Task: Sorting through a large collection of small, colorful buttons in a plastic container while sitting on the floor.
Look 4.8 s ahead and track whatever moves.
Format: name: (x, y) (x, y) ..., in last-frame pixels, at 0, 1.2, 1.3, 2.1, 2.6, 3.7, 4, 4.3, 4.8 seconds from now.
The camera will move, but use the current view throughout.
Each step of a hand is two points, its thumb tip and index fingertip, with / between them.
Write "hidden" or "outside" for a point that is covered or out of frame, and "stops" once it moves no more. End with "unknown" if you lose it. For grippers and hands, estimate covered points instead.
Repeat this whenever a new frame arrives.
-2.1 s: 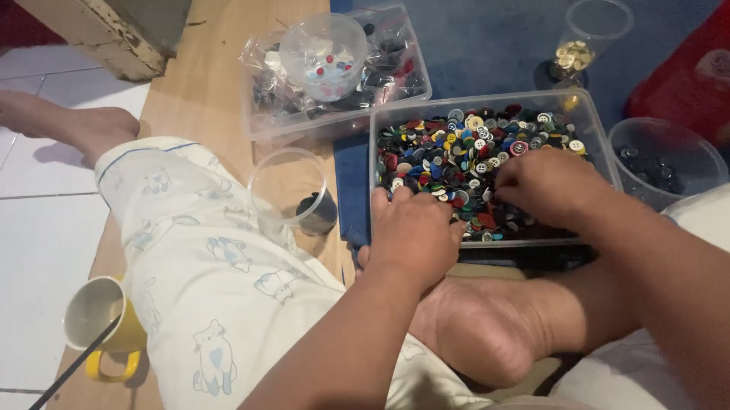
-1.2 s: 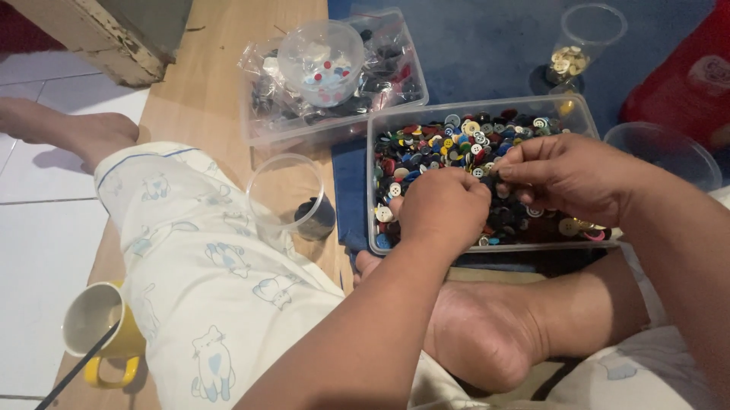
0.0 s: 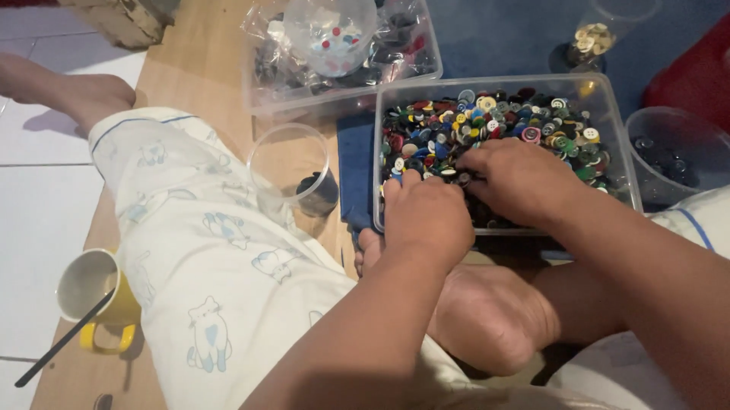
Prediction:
small dark button: hidden hidden hidden hidden hidden hidden hidden (522, 118) (516, 141)
left hand: (451, 204)/(451, 210) (461, 219)/(454, 220) (460, 218)/(453, 221) (457, 217)/(451, 216) stops
right hand: (473, 191)/(471, 176) (549, 156)/(535, 145) (545, 155)/(533, 146) (542, 161)/(522, 160) (480, 166)/(459, 134) (505, 143)/(498, 134) (542, 112)/(516, 108) (533, 122)/(521, 106) (526, 142)/(516, 140)

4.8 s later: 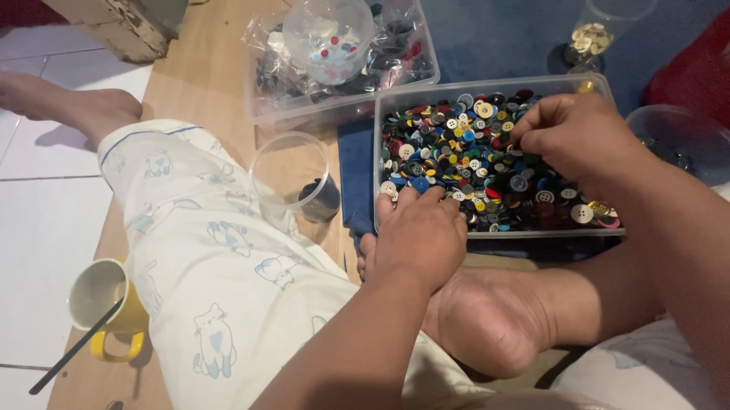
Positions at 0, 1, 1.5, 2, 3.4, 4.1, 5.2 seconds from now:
small dark button: (517, 142) (470, 145) (475, 147) (476, 157) hidden hidden hidden
left hand: (459, 215)/(453, 216) (466, 157)/(460, 153) (466, 151)/(467, 148) (461, 163)/(447, 131) (454, 210)/(452, 193) (458, 212)/(453, 192) (451, 217)/(453, 192)
right hand: (527, 143)/(517, 141) (482, 151)/(478, 138) (481, 156)/(471, 146) (488, 169)/(470, 154) (616, 126)/(617, 117) (487, 183)/(470, 183) (483, 202)/(473, 193)

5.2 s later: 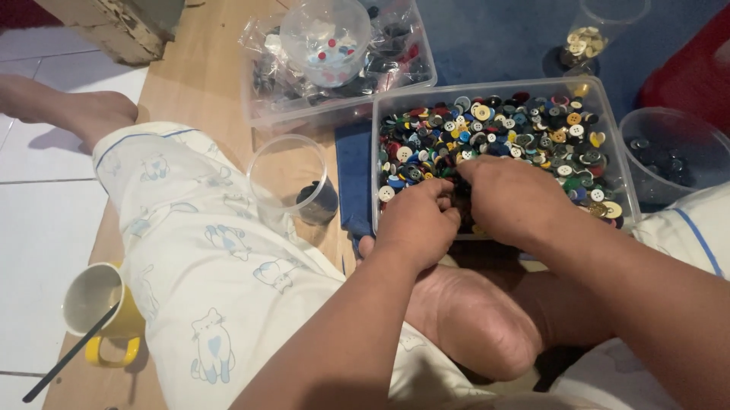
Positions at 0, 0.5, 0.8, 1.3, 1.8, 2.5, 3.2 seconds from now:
left hand: (448, 217)/(450, 192) (450, 215)/(448, 192) (452, 218)/(451, 195) (457, 173)/(444, 170) (337, 120)/(334, 114) (398, 139)/(399, 133) (454, 142)/(459, 150)
right hand: (479, 202)/(469, 192) (557, 149)/(548, 114) (529, 170)/(504, 150) (475, 161)/(455, 148) (565, 121)/(568, 112) (505, 145)/(504, 131) (468, 150)/(460, 116)

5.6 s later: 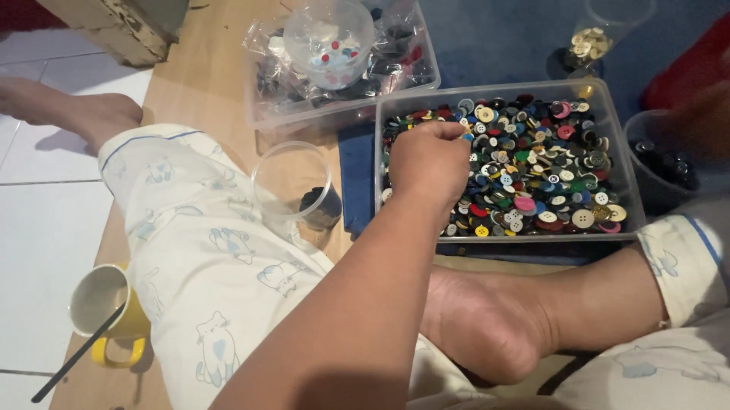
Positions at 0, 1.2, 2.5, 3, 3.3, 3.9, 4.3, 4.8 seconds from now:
small black button: hidden (529, 148) (465, 144) hidden hidden hidden hidden hidden
left hand: (464, 147)/(461, 133) (456, 222)/(461, 193) (435, 133)/(434, 128) (305, 176)/(309, 170) (310, 169)/(315, 162) (422, 176)/(421, 161) (447, 158)/(411, 150) (492, 144)/(482, 146)
right hand: (661, 118)/(655, 108) (545, 153)/(542, 138) (482, 154)/(477, 143) (510, 166)/(495, 159) (499, 163)/(495, 141) (510, 158)/(501, 140) (503, 157)/(500, 126) (486, 159)/(477, 126)

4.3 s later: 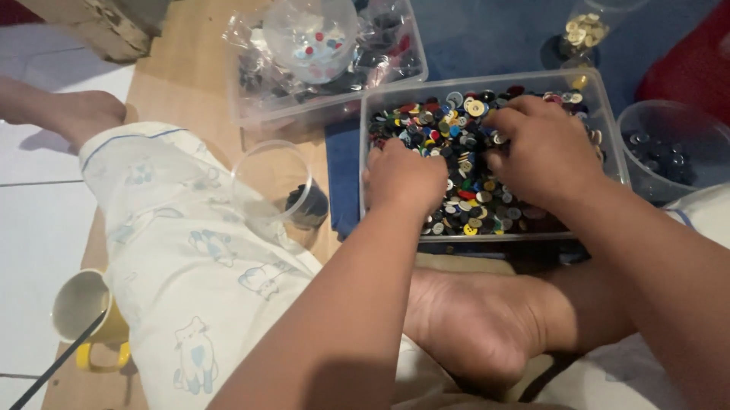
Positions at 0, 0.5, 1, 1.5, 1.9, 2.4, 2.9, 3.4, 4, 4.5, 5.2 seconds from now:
small black button: hidden hidden hidden hidden hidden (433, 170) (442, 155) hidden hidden hidden hidden
left hand: (432, 157)/(397, 149) (476, 143)/(467, 144) (420, 176)/(408, 174) (426, 225)/(430, 206) (426, 223)/(428, 209) (428, 184)/(420, 170) (430, 161)/(432, 165) (325, 133)/(321, 119) (279, 178)/(287, 189) (384, 174)/(383, 164) (435, 216)/(426, 181)
right hand: (489, 155)/(486, 123) (471, 157)/(462, 124) (439, 205)/(437, 170) (508, 151)/(496, 129) (475, 149)/(466, 133) (447, 174)/(442, 163) (454, 156)/(442, 164) (490, 137)/(474, 137) (557, 121)/(547, 106) (514, 161)/(487, 161) (483, 170)/(456, 175)

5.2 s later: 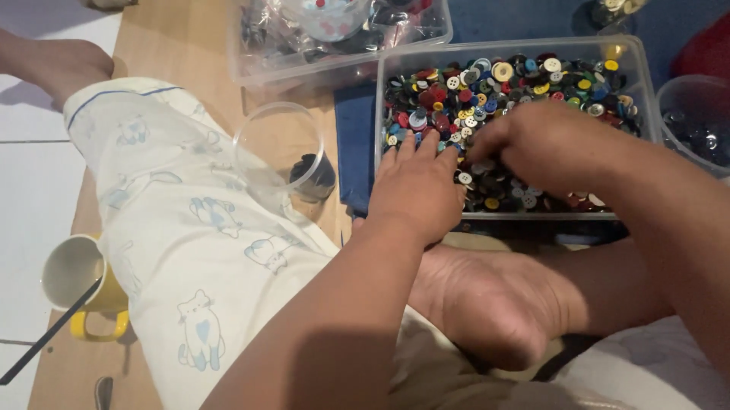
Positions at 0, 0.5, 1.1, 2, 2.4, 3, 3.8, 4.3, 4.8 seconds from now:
left hand: (460, 187)/(451, 151) (457, 186)/(455, 153) (460, 187)/(451, 157) (481, 185)/(477, 156) (496, 195)/(492, 149) (490, 197)/(486, 148) (492, 196)/(486, 150) stops
right hand: (514, 140)/(483, 145) (496, 164)/(466, 132) (527, 114)/(517, 101) (669, 89)/(663, 79) (651, 98)/(644, 84) (549, 154)/(553, 147) (617, 137)/(621, 122) (638, 125)/(616, 115) (666, 114)/(661, 94)

